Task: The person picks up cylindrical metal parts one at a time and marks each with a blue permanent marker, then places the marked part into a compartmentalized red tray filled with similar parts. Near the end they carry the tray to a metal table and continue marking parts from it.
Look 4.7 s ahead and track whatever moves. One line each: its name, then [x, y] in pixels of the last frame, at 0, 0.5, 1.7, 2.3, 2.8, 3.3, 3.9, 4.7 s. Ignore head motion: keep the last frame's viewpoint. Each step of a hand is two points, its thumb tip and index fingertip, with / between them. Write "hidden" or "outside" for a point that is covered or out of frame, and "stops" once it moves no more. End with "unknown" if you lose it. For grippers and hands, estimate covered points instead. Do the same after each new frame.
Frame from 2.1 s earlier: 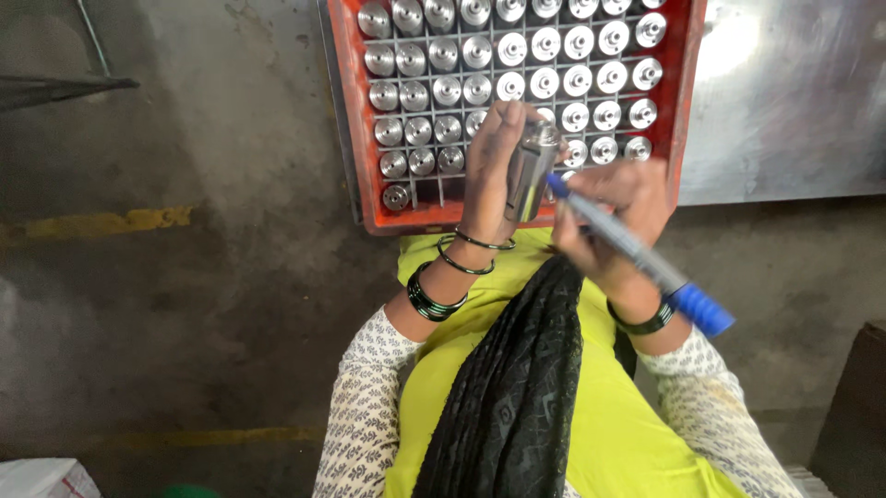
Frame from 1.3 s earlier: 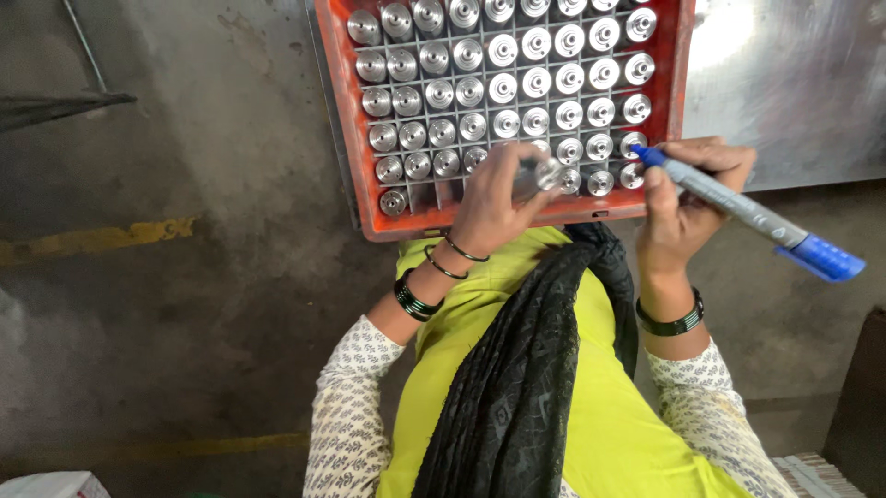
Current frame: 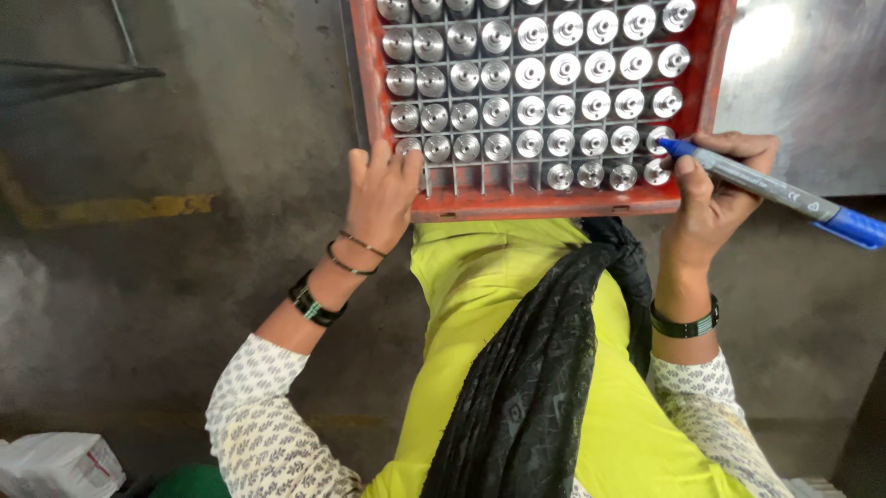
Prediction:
blue permanent marker: [770, 192] [765, 195] [638, 258] [757, 220] [768, 174] [730, 154] [729, 147] [728, 146]
cylindrical metal part: [410, 180] [470, 104] [522, 150] [529, 159] [528, 172] [537, 170] [536, 173] [537, 153]
left hand: [410, 178]/[413, 163] [432, 72]/[490, 43] [503, 91]/[532, 100] [515, 97]/[551, 115] [522, 112]/[554, 131] [528, 113]/[558, 130] [524, 121]/[555, 120] [545, 128]/[543, 108]
right hand: [687, 154]/[710, 150] [669, 157]/[692, 154] [554, 195]/[575, 187] [642, 178]/[676, 166] [699, 128]/[725, 124] [723, 110]/[735, 98] [732, 108]/[731, 99] [730, 107]/[729, 99]

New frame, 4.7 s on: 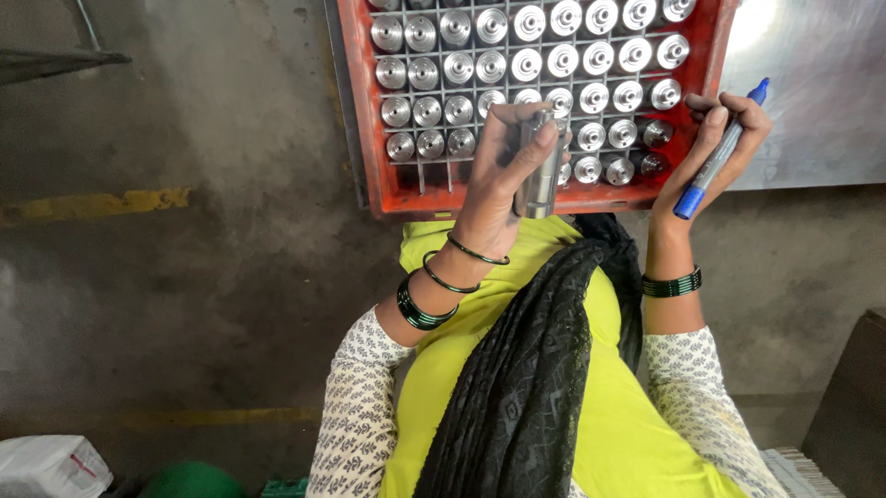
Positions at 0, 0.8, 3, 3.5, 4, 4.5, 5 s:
blue permanent marker: [721, 149] [722, 160] hidden hidden hidden outside outside
red tray of metal parts: [529, 66] [529, 66] outside outside outside outside outside
left hand: [545, 135]/[542, 113] outside [230, 30]/outside outside outside outside outside

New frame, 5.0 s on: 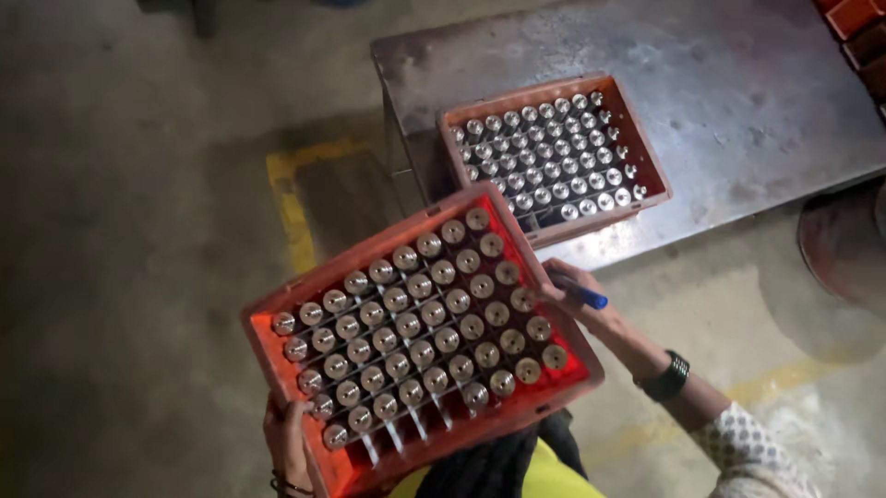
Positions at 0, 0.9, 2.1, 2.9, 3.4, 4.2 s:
blue permanent marker: [573, 288] [663, 140] [650, 206] [645, 189] [483, 369] outside
red tray of metal parts: [419, 339] [532, 178] [587, 143] [578, 141] [576, 185] hidden
red tray of metal parts: [551, 159] [551, 159] hidden hidden [542, 248] hidden
left hand: [306, 391]/[298, 395] [430, 233]/[418, 225] [473, 190]/[457, 177] [483, 150]/[455, 131] [499, 155]/[460, 122] outside
right hand: [537, 289]/[534, 279] [635, 140]/[628, 150] [643, 191]/[641, 188] [638, 164]/[631, 167] unknown

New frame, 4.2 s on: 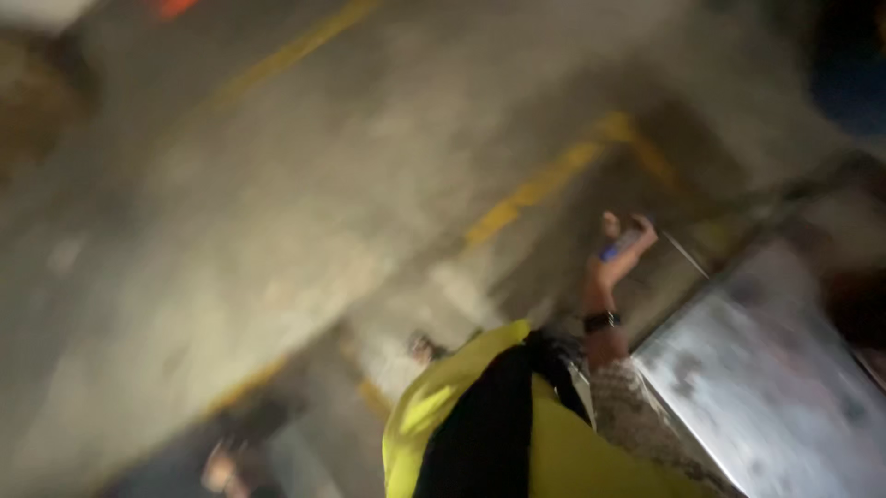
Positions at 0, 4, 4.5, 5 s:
blue permanent marker: [622, 243] outside outside outside
left hand: [248, 397]/[234, 403] outside outside outside

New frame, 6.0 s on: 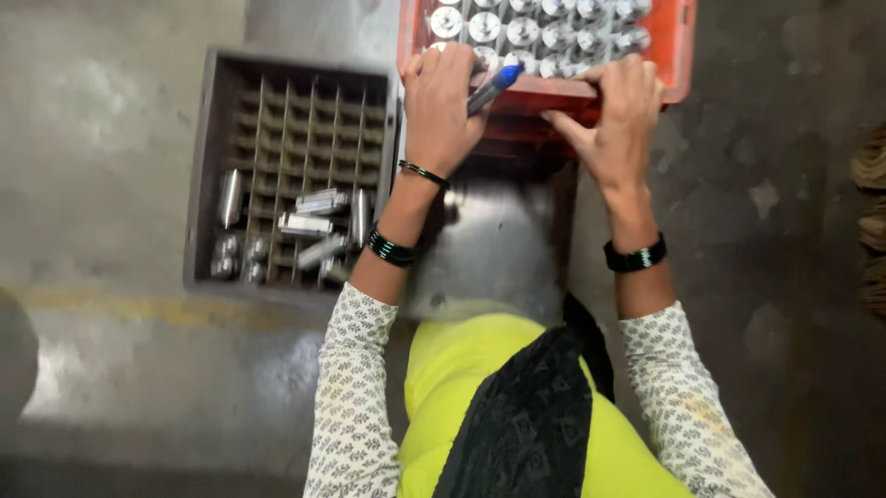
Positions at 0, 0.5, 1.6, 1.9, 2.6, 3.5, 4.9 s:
blue permanent marker: [490, 90] [463, 308] [774, 121] [688, 39] outside outside outside
stacked red trays of metal parts: [545, 35] [526, 166] [519, 83] stops
cylindrical metal part: hidden hidden [425, 226] [425, 226] [560, 143] [674, 116] [638, 144]
left hand: [489, 85]/[472, 76] [461, 295]/[452, 282] [626, 317]/[608, 329] [447, 213]/[410, 211] [555, 112]/[512, 128] [657, 102]/[642, 101] [610, 149]/[601, 110]
right hand: [550, 113]/[590, 87] [537, 335]/[556, 300] [767, 133]/[721, 83] [646, 56]/[620, 30] [689, 49]/[662, 27] [708, 74]/[704, 43] [711, 53]/[704, 16]

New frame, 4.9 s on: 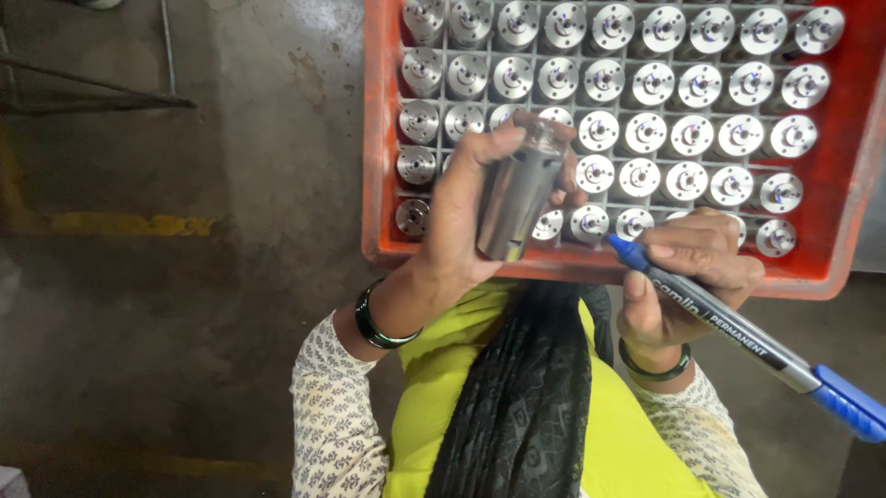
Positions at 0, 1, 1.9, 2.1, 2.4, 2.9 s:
blue permanent marker: [748, 336] [767, 331] [737, 338] [741, 337] [745, 333] [723, 331]
cylindrical metal part: [519, 194] [513, 205] [505, 192] [510, 191] [511, 195] outside
left hand: [506, 139]/[563, 141] [480, 154]/[532, 156] [478, 140]/[511, 129] [485, 145]/[511, 128] [513, 140]/[522, 116] outside
right hand: [631, 267]/[681, 256] [661, 255]/[713, 248] [631, 251]/[687, 243] [637, 248]/[691, 243] [638, 248]/[693, 242] [624, 239]/[680, 238]

